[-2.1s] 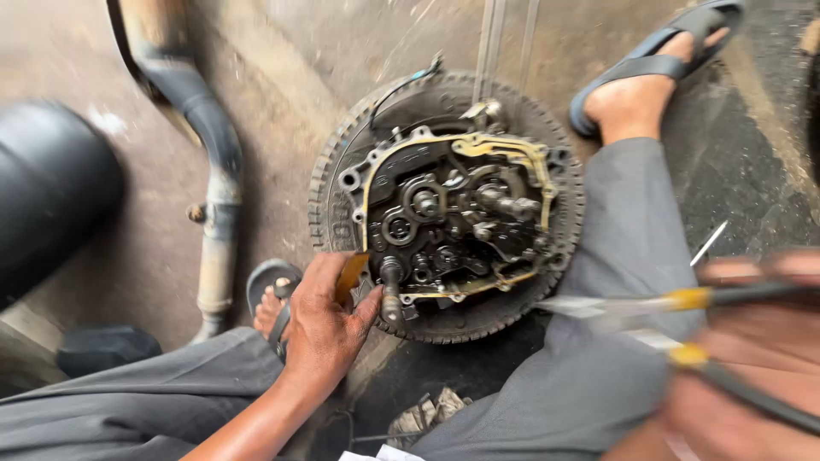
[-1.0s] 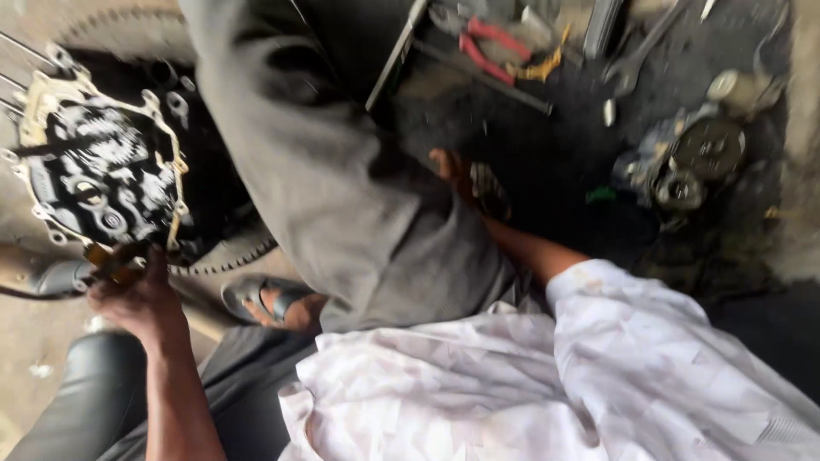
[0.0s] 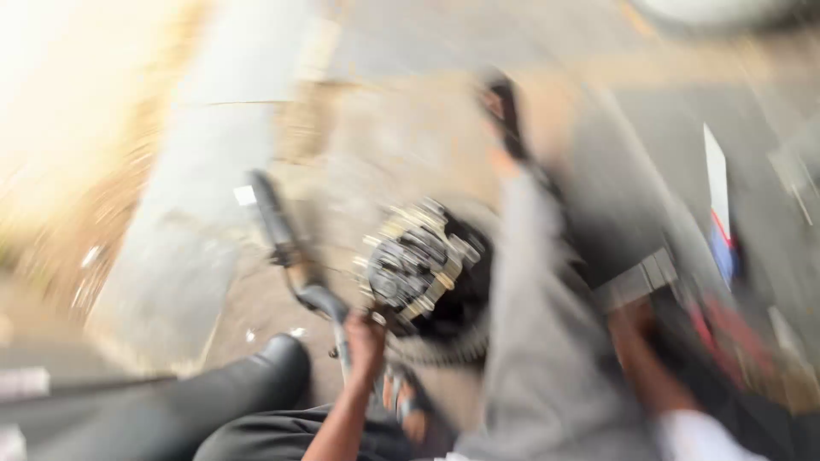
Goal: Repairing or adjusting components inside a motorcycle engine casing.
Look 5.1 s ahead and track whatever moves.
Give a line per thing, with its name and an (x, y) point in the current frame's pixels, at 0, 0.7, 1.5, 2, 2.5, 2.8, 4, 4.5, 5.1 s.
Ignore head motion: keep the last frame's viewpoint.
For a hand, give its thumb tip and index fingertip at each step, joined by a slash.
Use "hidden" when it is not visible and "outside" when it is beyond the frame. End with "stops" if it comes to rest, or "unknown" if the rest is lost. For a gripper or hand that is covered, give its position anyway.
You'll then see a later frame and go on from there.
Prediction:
yellow flat scraper blade: (324, 281) (337, 271) (332, 283) (335, 282) (338, 285) (340, 285) (343, 275) (325, 275) (336, 269)
small green-handled screwdriver: hidden hidden (421, 298) (420, 301) (420, 302) (418, 303) (414, 303) (401, 306) (395, 323)
left hand: (378, 319)/(371, 311) (345, 278)/(337, 265) (344, 273)/(348, 270) (346, 275)/(338, 266) (352, 275)/(338, 266) (354, 275)/(336, 263) (351, 274)/(345, 257) (349, 262)/(341, 252) (347, 253)/(337, 252)
right hand: (614, 293)/(624, 298) (593, 174)/(587, 177) (373, 264)/(360, 252) (374, 266)/(357, 250) (375, 271)/(354, 254) (370, 270)/(354, 256) (373, 265)/(357, 248) (372, 261)/(361, 247) (381, 276)/(367, 260)

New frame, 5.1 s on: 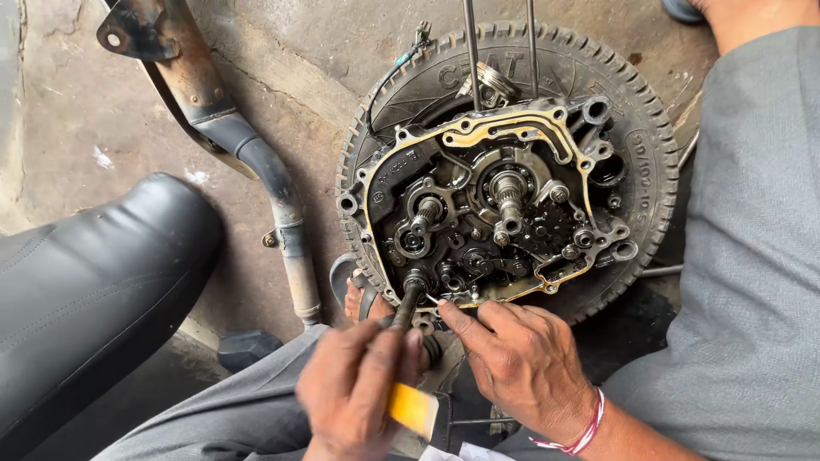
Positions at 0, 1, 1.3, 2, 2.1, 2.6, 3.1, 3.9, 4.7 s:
yellow flat scraper blade: (411, 408) (425, 383) (425, 388) (426, 392) (423, 391) (385, 379) (399, 346) (406, 330) (406, 331)
small green-handled screwdriver: (438, 303) (477, 329) (450, 306) (455, 297) (449, 295) (444, 286) (433, 291) (448, 286) (438, 276)
left hand: (424, 339)/(398, 331) (415, 336)/(397, 357) (408, 328)/(396, 318) (416, 338)/(392, 360) (414, 339)/(390, 360) (411, 344)/(380, 338) (402, 326)/(382, 293) (410, 324)/(392, 292) (409, 323)/(393, 295)
right hand: (474, 342)/(445, 304) (473, 354)/(451, 304) (483, 346)/(453, 299) (471, 328)/(424, 289) (468, 323)/(421, 287) (467, 316)/(415, 283) (461, 317)/(407, 288) (461, 313)/(414, 286) (471, 307)/(404, 282)

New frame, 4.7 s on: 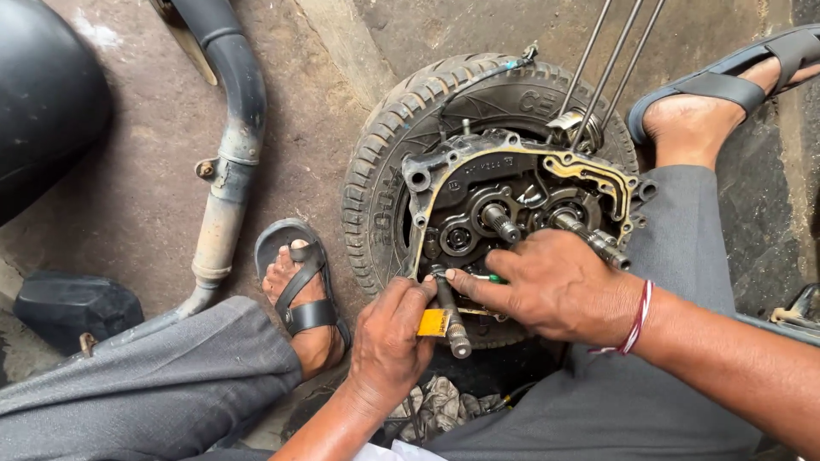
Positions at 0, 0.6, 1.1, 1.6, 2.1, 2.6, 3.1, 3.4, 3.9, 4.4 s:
yellow flat scraper blade: (432, 323) (401, 319) (367, 303) (373, 306) (371, 290) (377, 281) (378, 280) (380, 287) (376, 290) (380, 294)
small green-handled screwdriver: (484, 277) (455, 297) (466, 300) (473, 306) (474, 301) (477, 300) (474, 299) (481, 301) (489, 294) (485, 290)
left hand: (428, 316)/(432, 284) (424, 307)/(419, 275) (419, 300)/(408, 282) (427, 296)/(407, 261) (427, 293)/(413, 268) (435, 293)/(417, 276) (436, 291)/(421, 272) (439, 301)/(422, 285) (438, 298)/(421, 269) (439, 299)/(419, 257)
right hand: (508, 310)/(447, 274) (480, 339)/(459, 296) (475, 340)/(476, 300) (484, 337)/(482, 301) (489, 333)/(480, 299) (481, 342)/(482, 300) (478, 343)/(478, 298) (491, 339)/(493, 300) (518, 326)/(503, 293) (524, 322)/(499, 286)

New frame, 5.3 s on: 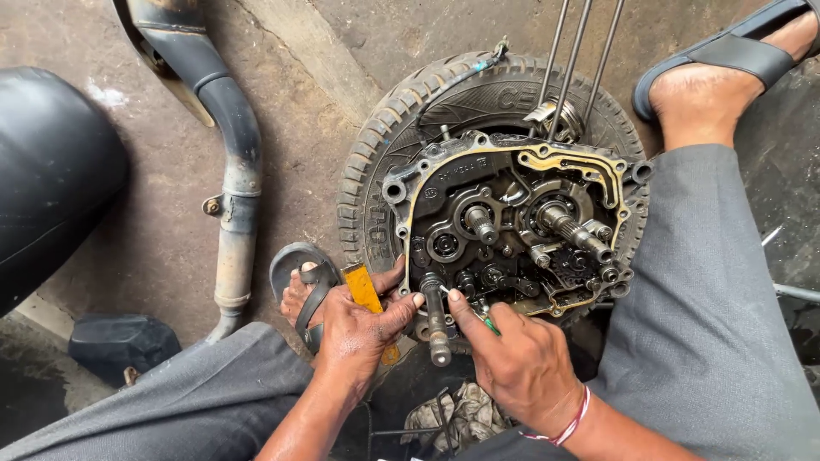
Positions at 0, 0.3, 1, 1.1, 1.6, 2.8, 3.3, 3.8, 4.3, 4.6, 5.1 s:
yellow flat scraper blade: (366, 297) (365, 295) (365, 295) (366, 298) (363, 301) (398, 320) (411, 274) (413, 271) stops
small green-handled screwdriver: (482, 318) (480, 319) (442, 278) (438, 272) (459, 280) (511, 339) hidden hidden hidden hidden (500, 311)
left hand: (419, 302)/(410, 265) (418, 300)/(409, 262) (420, 300)/(410, 263) (421, 302)/(410, 265) (421, 298)/(403, 257) (425, 296)/(425, 264) (443, 291)/(442, 282) (443, 293)/(449, 269) (448, 286)/(454, 275) (446, 279)/(450, 273) (445, 279)/(449, 269)
right hand: (482, 338)/(454, 291) (482, 333)/(452, 289) (460, 313)/(448, 279) (463, 315)/(451, 280) (502, 313)/(474, 278) (482, 320)/(469, 295) (485, 331)/(479, 314) (486, 332)/(471, 319) (511, 332)/(485, 313) (497, 323)/(474, 305) (502, 326)/(468, 305)

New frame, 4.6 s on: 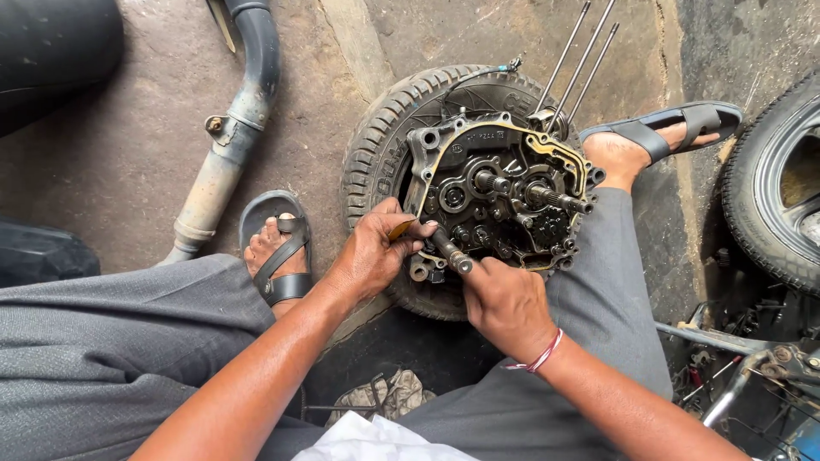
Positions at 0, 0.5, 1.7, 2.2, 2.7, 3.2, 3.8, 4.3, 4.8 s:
yellow flat scraper blade: (400, 229) (399, 230) (394, 227) (390, 225) (395, 232) (393, 233) (393, 230) (396, 237) (391, 256)
small green-handled screwdriver: hidden (475, 269) hidden hidden (453, 248) (454, 248) (454, 251) (464, 275) (455, 249)
left hand: (426, 242)/(431, 237) (425, 242)/(431, 233) (421, 241)/(425, 236) (418, 243)/(420, 228) (422, 249)/(430, 218) (423, 246)/(429, 222) (428, 244)/(433, 221) (428, 244)/(435, 224) (427, 262)/(429, 234)
right hand: (470, 280)/(457, 261) (472, 283)/(451, 261) (463, 275)/(443, 251) (450, 269)/(449, 253) (460, 275)/(460, 245) (464, 272)/(467, 245) (458, 282)/(462, 248) stops

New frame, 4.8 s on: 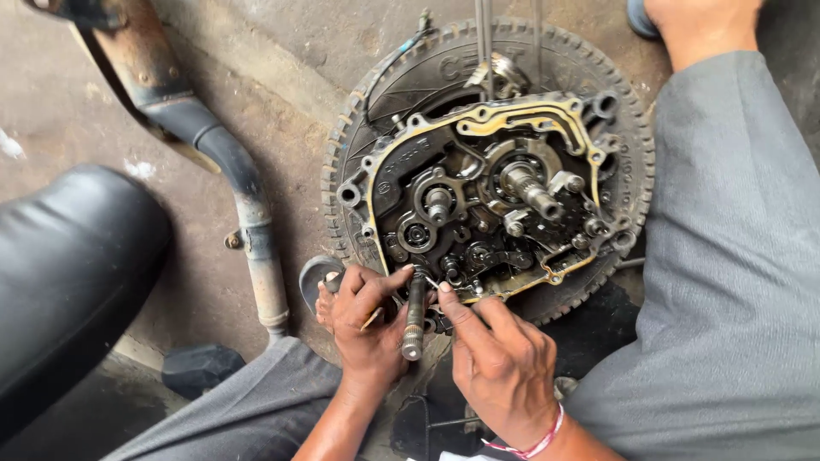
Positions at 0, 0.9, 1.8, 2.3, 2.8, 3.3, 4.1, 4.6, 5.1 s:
yellow flat scraper blade: (372, 319) (374, 306) (358, 299) (365, 297) (361, 295) (360, 293) (362, 292) (360, 292) (362, 299)
small green-handled screwdriver: (437, 287) (448, 296) (429, 290) (435, 289) (432, 288) (437, 286) (474, 289) (432, 282) (438, 283)
left hand: (427, 302)/(410, 275) (415, 302)/(397, 282) (407, 303)/(388, 275) (412, 302)/(393, 275) (409, 301)/(390, 276) (409, 298)/(388, 274) (413, 300)/(391, 272) (410, 300)/(391, 272) (415, 305)/(393, 278)
right hand: (465, 326)/(441, 284) (470, 322)/(454, 295) (469, 325)/(433, 287) (464, 320)/(443, 289) (460, 326)/(441, 293) (457, 320)/(446, 293) (493, 316)/(438, 279) (478, 319)/(436, 278) (484, 319)/(447, 278)

